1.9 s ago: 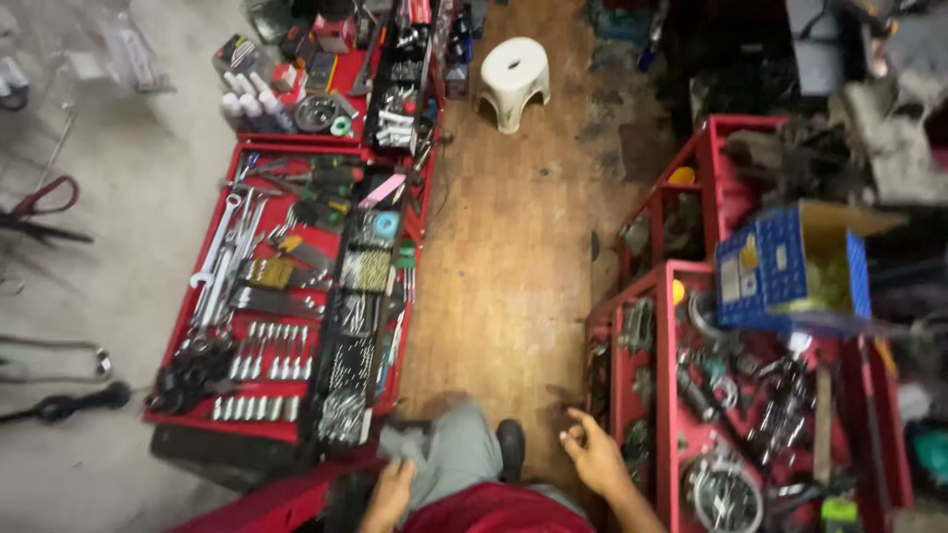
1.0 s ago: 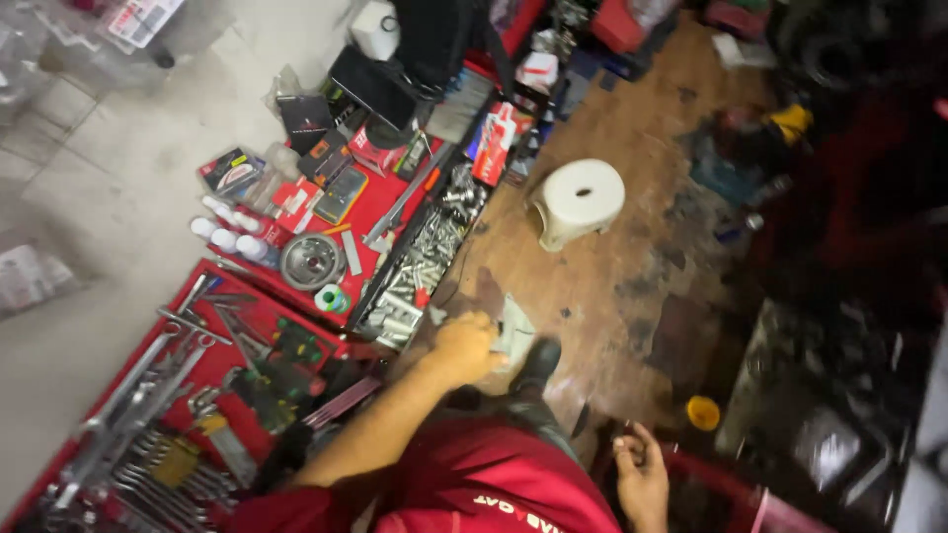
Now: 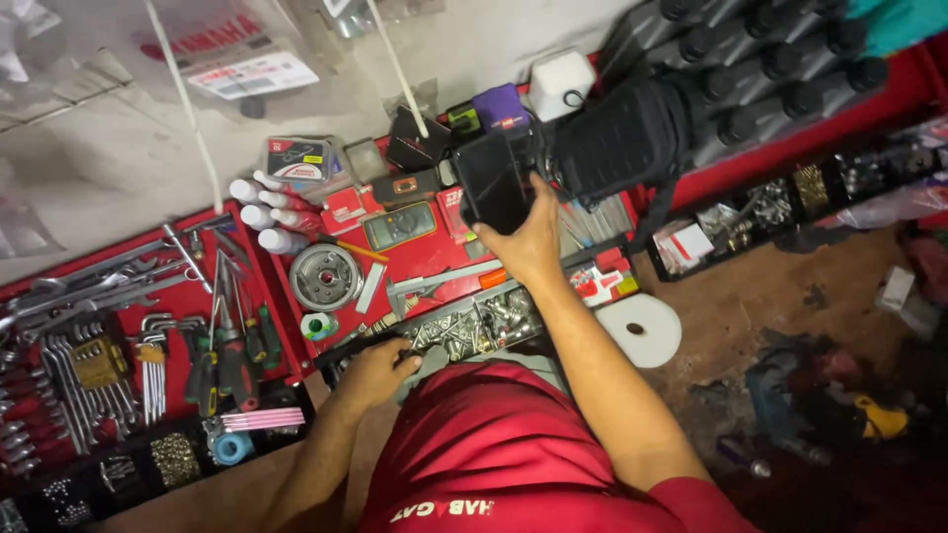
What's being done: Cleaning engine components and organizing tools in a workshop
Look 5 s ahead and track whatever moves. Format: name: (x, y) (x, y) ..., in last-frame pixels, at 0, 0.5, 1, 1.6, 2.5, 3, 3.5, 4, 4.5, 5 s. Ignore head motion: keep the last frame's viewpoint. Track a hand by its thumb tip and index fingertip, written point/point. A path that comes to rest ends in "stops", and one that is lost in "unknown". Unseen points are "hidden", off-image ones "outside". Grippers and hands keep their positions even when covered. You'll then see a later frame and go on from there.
small light grey rag: (427, 363) (431, 353) (427, 352) (425, 352) (418, 361) (549, 396) (715, 439) outside outside outside
left hand: (417, 361)/(410, 346) (420, 360)/(413, 349) (415, 361)/(408, 350) (420, 360)/(408, 355) (410, 373)/(396, 386) unknown
right hand: (479, 231)/(533, 173) (466, 204)/(521, 157) (510, 227)/(543, 182) (510, 230)/(526, 187) (539, 269)/(555, 243) (596, 332)/(607, 311) (756, 481)/(813, 475) outside outside outside

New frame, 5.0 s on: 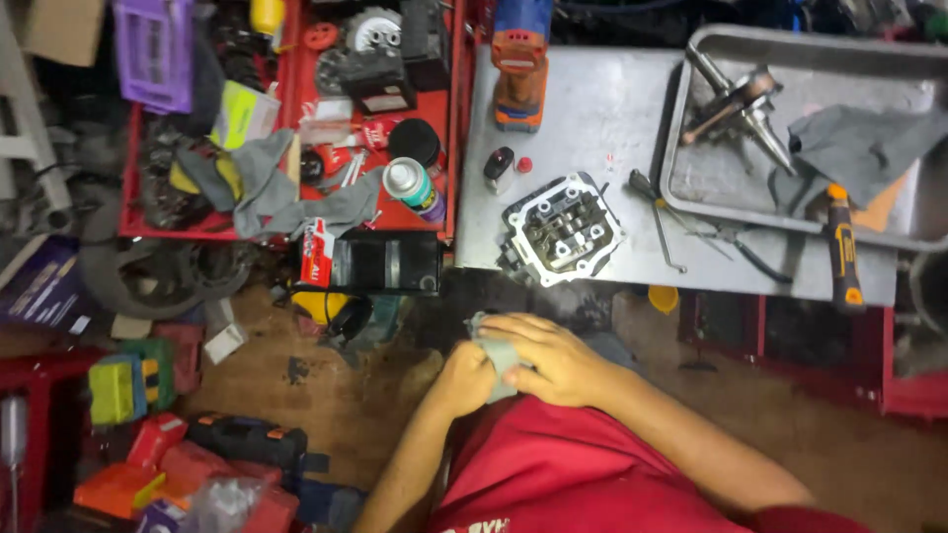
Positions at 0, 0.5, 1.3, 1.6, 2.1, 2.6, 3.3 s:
small light grey rag: (498, 360) (568, 307) (668, 259) (629, 252) (632, 254) (694, 240) (751, 231)
left hand: (514, 352)/(486, 377) (519, 324)/(532, 306) (500, 314)/(487, 295) (498, 325)/(483, 311) (501, 318)/(490, 310) (483, 359)/(470, 358) (477, 351)/(465, 348)
right hand: (508, 372)/(489, 335) (597, 288)/(590, 297) (667, 240)/(671, 229) (622, 232)/(627, 230) (627, 234)/(628, 231) (702, 224)/(704, 216) (762, 214)/(770, 203)

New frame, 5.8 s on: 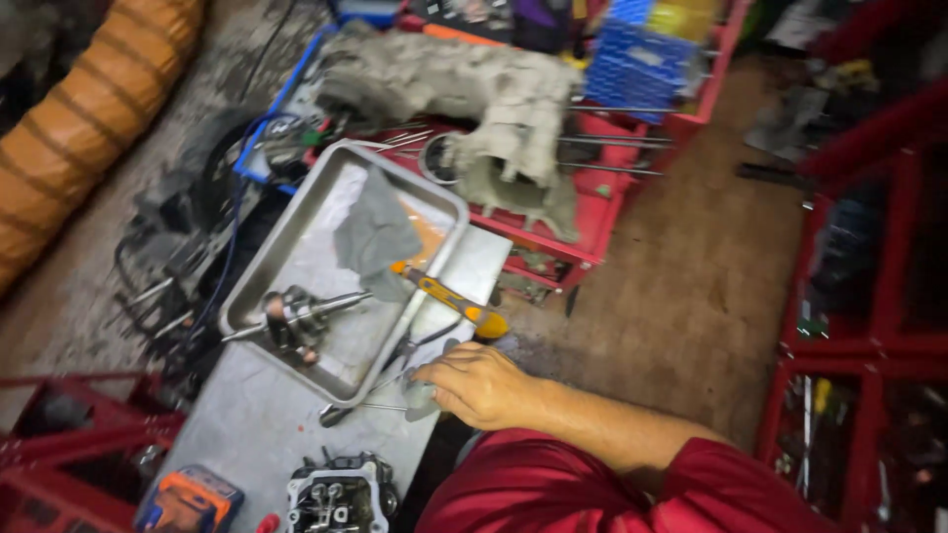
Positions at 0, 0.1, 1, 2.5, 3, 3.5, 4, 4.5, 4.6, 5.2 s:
small light grey rag: (422, 392) (462, 417) (761, 392) (739, 9) (783, 10) (776, 21) (744, 44) hidden hidden hidden
blue cardboard parts box: (649, 56) (649, 56) (649, 56) (654, 24) (639, 47) (644, 53) (637, 62) (637, 49) (635, 49) (655, 35)
right hand: (432, 388)/(416, 379) (475, 415)/(456, 399) (762, 384)/(770, 382) (737, 23)/(712, 1) (758, 23)/(750, 28) (749, 41)/(739, 46) (733, 44)/(694, 43) (717, 45)/(678, 46) (716, 47)/(676, 49) (702, 51)/(687, 43)

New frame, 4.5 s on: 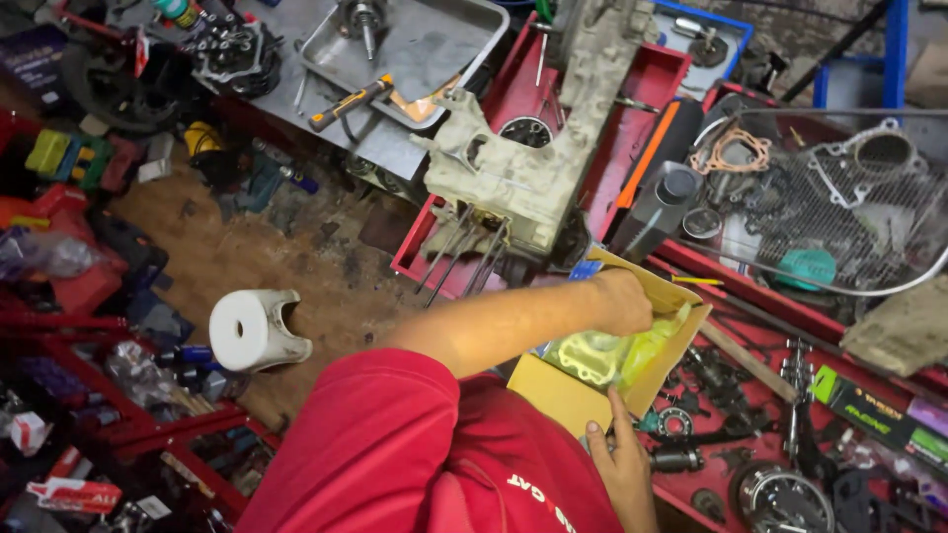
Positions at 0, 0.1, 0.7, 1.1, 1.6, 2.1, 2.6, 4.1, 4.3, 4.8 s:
small light grey rag: hidden hidden hidden (363, 348) (198, 264) (214, 261) hidden (186, 176) (175, 137) (148, 158)
blue cardboard parts box: (615, 341) (615, 338) (601, 341) (553, 315) stops
orange and black handled hammer: (355, 99) (355, 99) (355, 99) (355, 99) (355, 99) (341, 94) (269, 35) (169, 13) (114, 22) (118, 40)
large dark grey cloth: (427, 62) (427, 62) (427, 62) (427, 62) (427, 62) (427, 62) (376, 41) hidden hidden hidden
left hand: (630, 322)/(623, 327) (633, 325)/(628, 327) (513, 344)/(510, 326) (319, 334)/(349, 302) (177, 262)/(176, 283) (190, 280)/(196, 288) (204, 200)/(208, 211) (179, 163)/(188, 169) (166, 126)/(164, 128) (151, 147)/(149, 149)
right hand: (593, 428)/(613, 391) (593, 427)/(613, 391) (618, 432)/(633, 417) (407, 337)/(430, 310) (314, 160)/(349, 156) (323, 100)/(325, 98) (250, 68)/(259, 51) (182, 62)/(191, 43) (132, 57)/(160, 55) (137, 68)/(157, 72)

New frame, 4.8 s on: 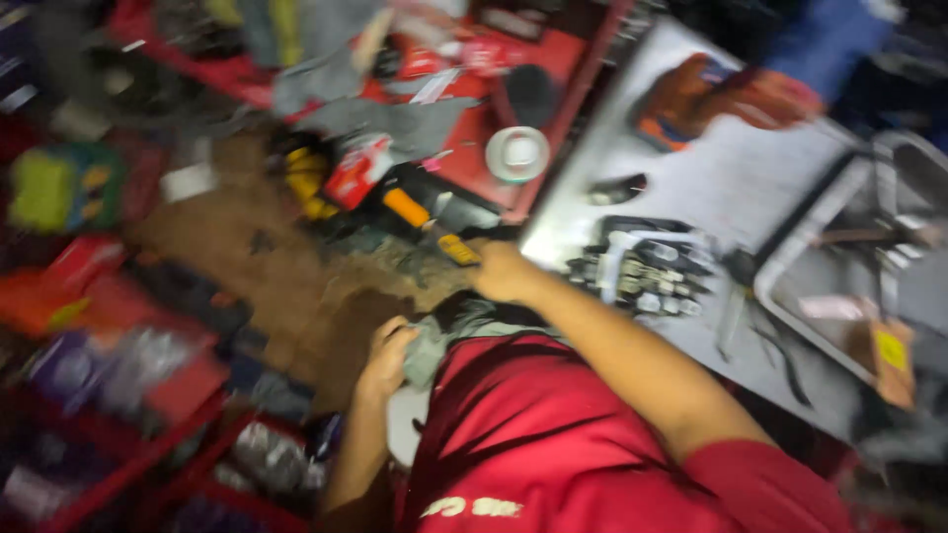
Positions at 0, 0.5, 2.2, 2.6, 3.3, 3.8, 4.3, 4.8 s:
small light grey rag: (424, 352) hidden hidden hidden outside outside outside outside
orange and black handled hammer: (427, 225) (543, 251) hidden hidden hidden hidden hidden hidden
left hand: (420, 332)/(415, 332) (422, 328)/(419, 332) (436, 370)/(438, 365) unknown
right hand: (462, 272)/(461, 251) (665, 346)/(657, 311) outside outside outside outside outside outside

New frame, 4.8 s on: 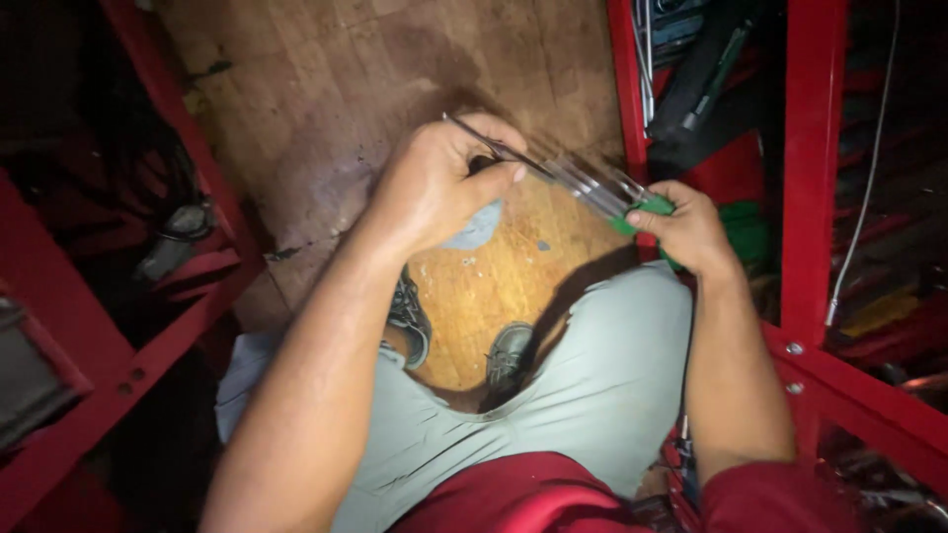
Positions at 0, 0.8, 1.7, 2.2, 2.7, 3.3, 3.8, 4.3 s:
small light grey rag: (474, 227) (493, 259) (461, 264) (441, 281) (447, 284) (454, 254) (444, 280) (440, 239)
thin steel punch: (498, 147) (535, 198) (543, 209) (540, 227) (546, 229) (523, 205) (543, 221) hidden
green holder with punch set: (637, 215) (577, 251) (570, 230) (585, 233) (584, 234) (584, 218) (582, 229) (670, 199)
left hand: (517, 187)/(528, 165) (556, 243)/(572, 220) (525, 183)/(537, 172) (519, 231)/(505, 242) (531, 231)/(513, 240) (516, 170)/(496, 205) (515, 223)/(500, 234) (498, 175)/(476, 166)
right hand: (627, 218)/(642, 195) (612, 247)/(581, 223) (597, 225)/(575, 192) (618, 210)/(573, 194) (599, 202)/(564, 197) (631, 183)/(581, 179) (614, 197)/(569, 189) (724, 169)/(694, 163)

